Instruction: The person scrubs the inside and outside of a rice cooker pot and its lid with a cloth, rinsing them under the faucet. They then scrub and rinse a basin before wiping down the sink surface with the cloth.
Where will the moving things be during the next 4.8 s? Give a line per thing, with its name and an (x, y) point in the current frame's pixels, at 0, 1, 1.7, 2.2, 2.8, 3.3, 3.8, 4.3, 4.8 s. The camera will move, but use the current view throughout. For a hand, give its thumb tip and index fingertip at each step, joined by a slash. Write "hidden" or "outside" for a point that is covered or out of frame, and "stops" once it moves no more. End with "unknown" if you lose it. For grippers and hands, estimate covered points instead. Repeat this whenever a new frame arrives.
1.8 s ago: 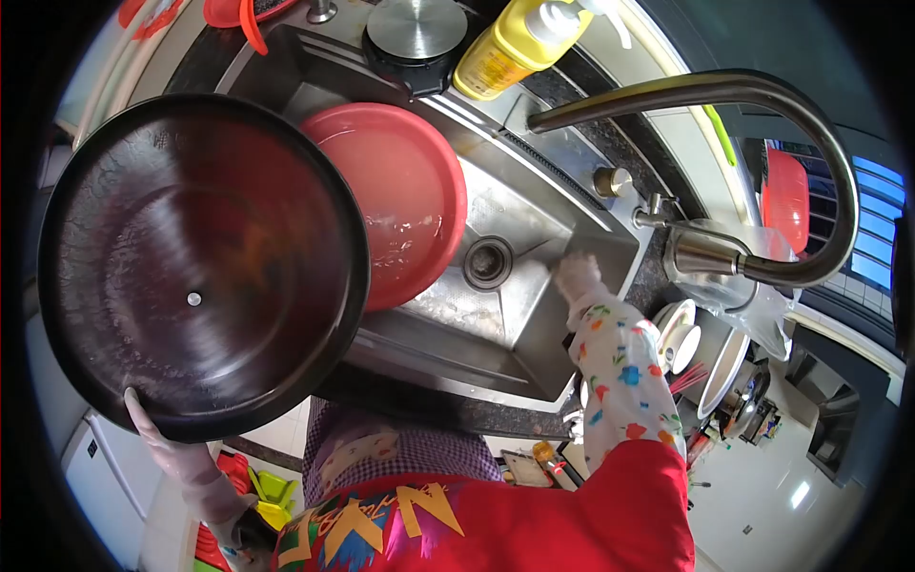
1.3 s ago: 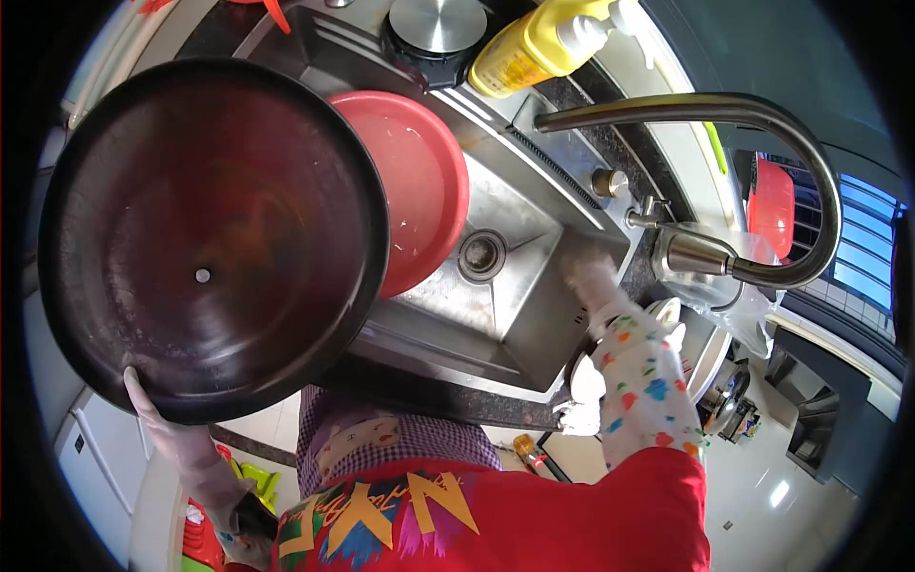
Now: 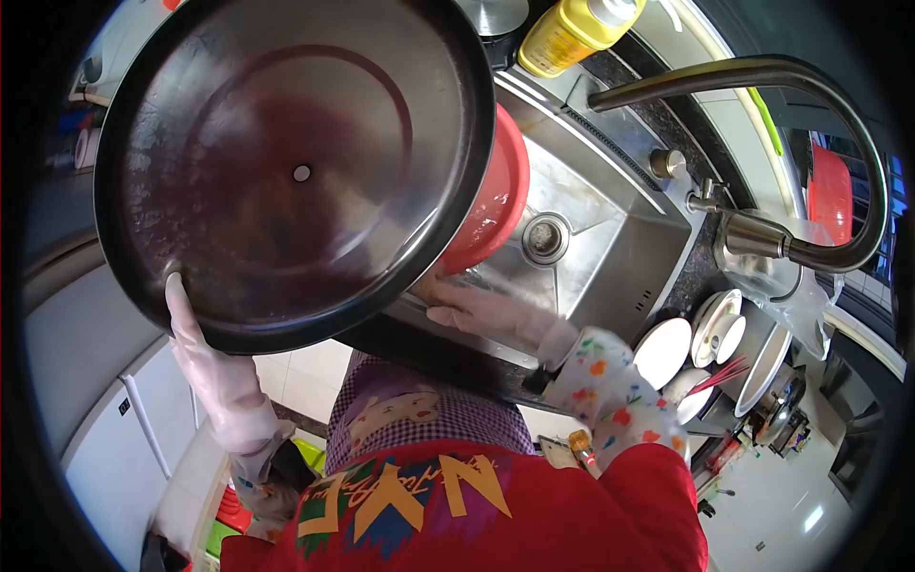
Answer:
round dark metal pot lid: (300, 170) (308, 182) (292, 164) (288, 187) (319, 205) (307, 209) (321, 215) (316, 200) (325, 192)
beige dishcloth: (426, 290) (446, 288) (469, 232) (498, 261) (574, 332) (525, 317) (552, 316) (483, 295) (542, 265)
left hand: (204, 302)/(180, 265) (221, 317)/(181, 279) (216, 309)/(173, 278) (200, 323)/(164, 289) (244, 338)/(193, 293) (239, 341)/(186, 302) (231, 353)/(194, 304) (220, 332)/(183, 288) (188, 301)/(184, 274)
right hand: (436, 309)/(423, 284) (452, 296)/(438, 294) (479, 212)/(468, 211) (495, 272)/(488, 268) (570, 342)/(562, 333) (524, 316)/(522, 303) (562, 304)/(559, 309) (492, 300)/(481, 291) (536, 265)/(531, 248)

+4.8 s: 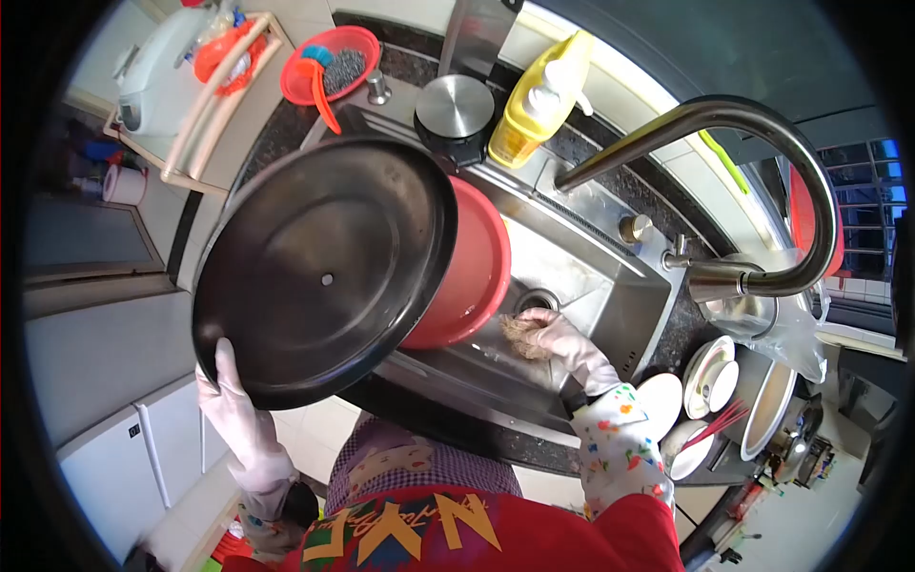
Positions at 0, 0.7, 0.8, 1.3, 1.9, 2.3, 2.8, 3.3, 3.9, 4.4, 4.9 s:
round dark metal pot lid: (326, 275) (234, 273) (229, 268) (234, 262) (251, 286) (225, 322) (202, 337) (244, 326) (248, 321) (256, 314) (258, 297)
beige dishcloth: (525, 336) (498, 289) (495, 282) (478, 252) (516, 326) (494, 334) (548, 351) (579, 372) (583, 370) (586, 372) (584, 408)
red plastic wash basin: (455, 265) (423, 258) (427, 257) (434, 260) (441, 264) (441, 276) (493, 314) (535, 340) (532, 340) (536, 337) (573, 334)
left hand: (219, 342)/(216, 323) (147, 362)/(141, 345) (143, 354)/(139, 337) (143, 344)/(141, 332) (159, 377)/(160, 365) (150, 427)/(150, 414) (142, 450)/(142, 432) (162, 439)/(158, 416) (164, 434)/(159, 406) (166, 424)/(163, 402) (158, 408)/(157, 384)
right hand: (519, 337)/(515, 321) (386, 306)/(388, 304) (364, 278)/(361, 278) (474, 267)/(473, 266) (519, 310)/(519, 310) (493, 312)/(492, 311) (551, 327)/(549, 320) (585, 348)/(583, 340) (582, 348)/(578, 338) (583, 349)/(580, 338) (587, 386)/(600, 390)

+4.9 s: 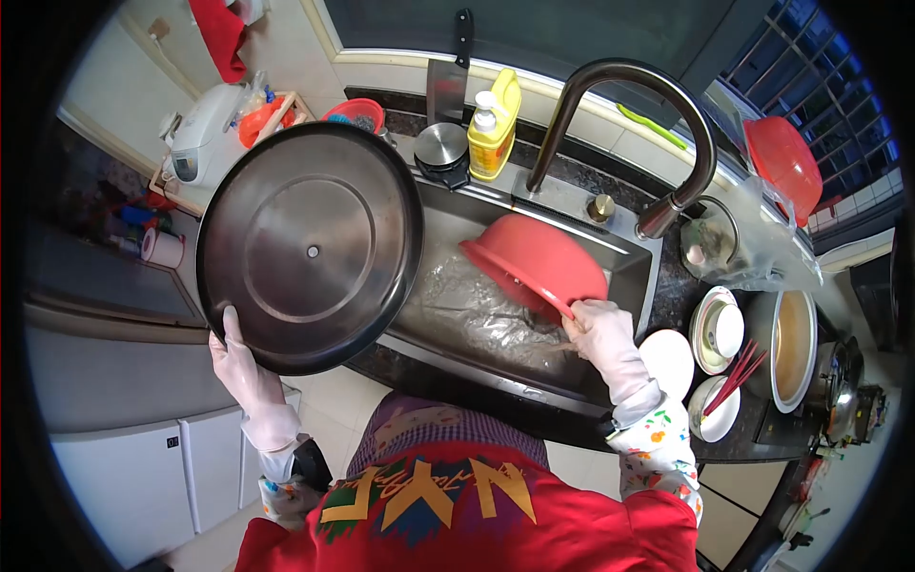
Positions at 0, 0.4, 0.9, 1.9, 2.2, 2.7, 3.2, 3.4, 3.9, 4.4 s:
round dark metal pot lid: (312, 250) (322, 244) (344, 247) (512, 294) (516, 298) (539, 306) (547, 308) stops
beige dishcloth: (570, 340) (580, 345) (570, 371) (612, 366) (603, 372) (582, 326) (551, 346) (534, 363) (554, 363) (572, 349)
red plastic wash basin: (536, 266) (550, 265) (550, 292) (591, 301) stops
steel gooseneck faucet spout: (640, 71) (640, 71) (640, 71) (640, 71) (640, 71) (640, 71) (640, 71) (653, 94) (614, 109) (640, 108)
left hand: (225, 310)/(226, 304) (235, 301)/(235, 294) (253, 294)/(252, 286) (470, 282)/(459, 287) (474, 276)/(467, 278) (507, 270)/(502, 259) (604, 220)/(610, 188) (692, 177)/(694, 155) (618, 214)/(631, 208) (609, 219)/(611, 205)
right hand: (568, 320)/(581, 321) (589, 327)/(601, 330) (580, 346)/(582, 338) (625, 354)/(625, 342) (618, 357)/(618, 346) (596, 325)/(602, 306) (550, 344)/(561, 321) (533, 364)/(541, 341) (560, 355)/(564, 340) (577, 342)/(577, 330)

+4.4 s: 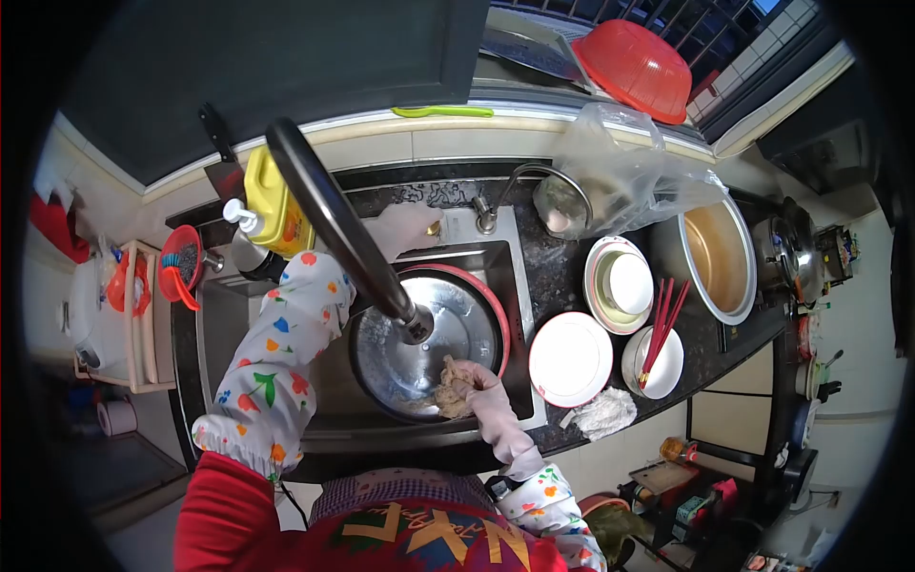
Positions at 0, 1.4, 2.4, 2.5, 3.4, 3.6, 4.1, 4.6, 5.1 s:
round dark metal pot lid: (426, 345) (427, 344) (428, 340) (424, 345) (417, 330) (423, 330) (396, 330) (440, 322) (436, 325)
beige dishcloth: (453, 390) hidden (377, 365) (408, 323) (419, 375) (417, 379) (392, 340) (411, 372) (411, 372)
left hand: (433, 238)/(431, 221) (395, 359)/(398, 333) (359, 357)/(357, 366) (356, 354)/(356, 363) (362, 299)/(360, 295) (365, 348)/(357, 341) (356, 329)/(361, 303) (387, 338)/(399, 312) (377, 332)/(402, 308)
right hand: (454, 382)/(451, 369) (376, 340)/(377, 322) (374, 360)/(386, 345) (402, 335)/(408, 323) (434, 398)/(439, 385) (422, 392)/(425, 382) (402, 346)/(397, 326) (414, 347)/(411, 335) (442, 364)/(441, 345)

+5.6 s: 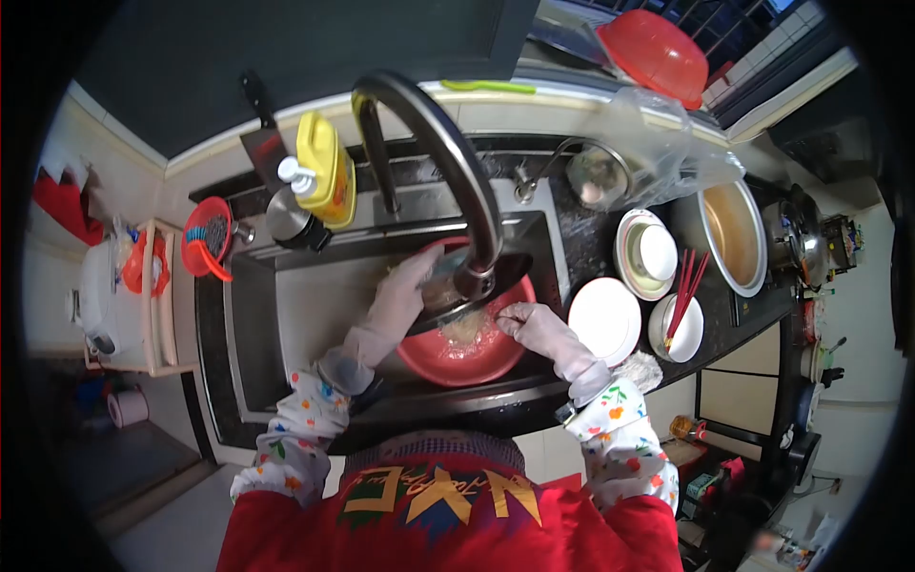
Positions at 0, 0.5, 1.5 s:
round dark metal pot lid: (460, 290) (468, 270) (459, 308)
beige dishcloth: (463, 335) (453, 330) (489, 323)
left hand: (420, 283)/(437, 251) (417, 278)/(440, 248) (432, 316)/(461, 290)
right hand: (501, 325)/(500, 318) (450, 330)/(446, 323) (498, 326)/(502, 291)

